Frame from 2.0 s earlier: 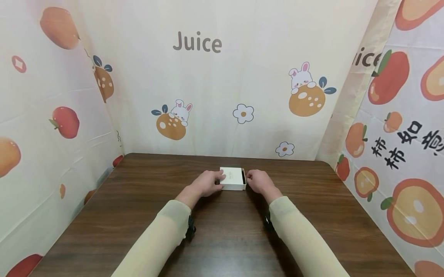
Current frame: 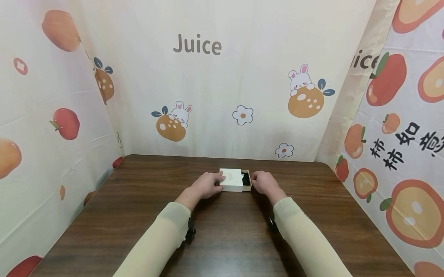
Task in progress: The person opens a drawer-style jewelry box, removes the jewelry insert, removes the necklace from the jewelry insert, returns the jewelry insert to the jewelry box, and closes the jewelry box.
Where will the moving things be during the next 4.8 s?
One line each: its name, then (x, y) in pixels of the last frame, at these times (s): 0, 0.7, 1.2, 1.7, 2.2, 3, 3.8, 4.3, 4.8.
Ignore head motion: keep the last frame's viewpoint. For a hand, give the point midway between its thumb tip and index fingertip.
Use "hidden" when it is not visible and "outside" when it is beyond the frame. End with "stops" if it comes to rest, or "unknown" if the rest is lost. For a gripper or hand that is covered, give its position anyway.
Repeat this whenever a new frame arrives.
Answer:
right hand: (254, 184) (256, 183) (257, 184) (259, 184) (261, 184) (263, 184) (267, 187) stops

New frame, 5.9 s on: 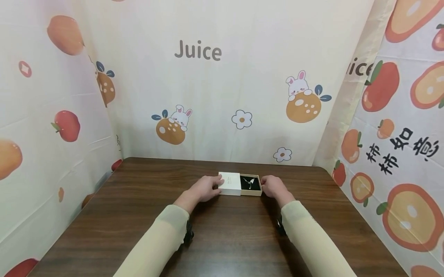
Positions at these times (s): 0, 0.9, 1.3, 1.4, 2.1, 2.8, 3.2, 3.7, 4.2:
black square jewelry insert: (250, 183) (250, 183) (250, 183) (249, 183) (249, 181) (250, 180) (250, 179) (251, 174) (252, 164)
silver necklace: (250, 182) (250, 182) (250, 182) (250, 182) (249, 180) (249, 178) (249, 178) (251, 173) (252, 164)
right hand: (263, 188) (260, 178) (256, 182) (256, 183) (256, 180) (257, 176) (258, 181) (260, 174) (261, 165)

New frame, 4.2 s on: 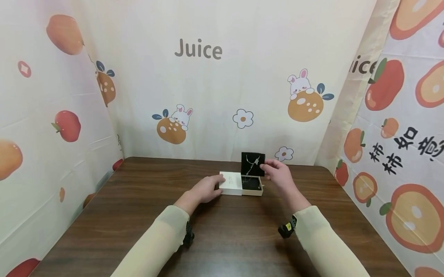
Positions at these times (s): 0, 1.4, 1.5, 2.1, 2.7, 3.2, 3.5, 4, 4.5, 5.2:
black square jewelry insert: (253, 164) (240, 160) (239, 161) (237, 163) (239, 164) (241, 165) (238, 167) (235, 167) (236, 169) (237, 171)
silver necklace: (253, 164) (241, 161) (239, 162) (237, 163) (240, 162) (239, 161) (236, 157) (234, 152) (224, 146) (213, 137)
left hand: (224, 186) (221, 175) (220, 168) (230, 166) (241, 165) (238, 163) (236, 157) (232, 148) (220, 139) (202, 126)
right hand: (262, 164) (250, 162) (249, 163) (246, 164) (245, 165) (245, 166) (245, 168) (245, 169) (246, 170) (248, 172)

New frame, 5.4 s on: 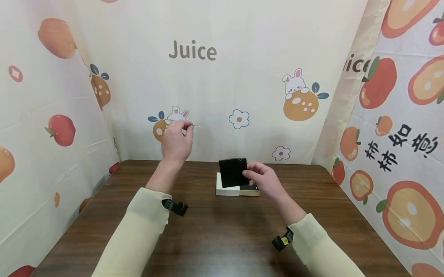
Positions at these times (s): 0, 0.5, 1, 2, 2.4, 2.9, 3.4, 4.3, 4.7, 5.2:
silver necklace: (204, 134) (201, 132) (200, 133) (191, 144) (186, 154) (181, 165) (184, 181) (186, 185) stops
left hand: (191, 125) (189, 123) (189, 124) (183, 135) (177, 141) (174, 150) (173, 162) (175, 183) stops

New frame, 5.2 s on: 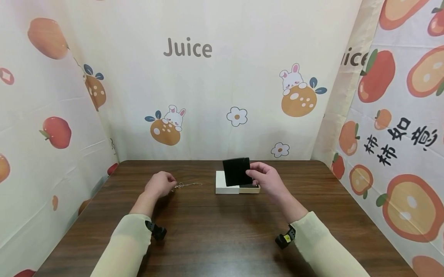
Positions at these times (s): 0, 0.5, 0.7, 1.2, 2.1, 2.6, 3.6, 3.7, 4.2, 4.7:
black square jewelry insert: (237, 172) (239, 170) (238, 171) (238, 171) (243, 163) (248, 165) (251, 172) (252, 173) (253, 176) (250, 178)
left hand: (174, 185) (199, 181) (211, 184) (222, 187) stops
right hand: (247, 171) (249, 170) (248, 170) (248, 170) (252, 163) (257, 165) (260, 172) (260, 172) (262, 176) (260, 178)

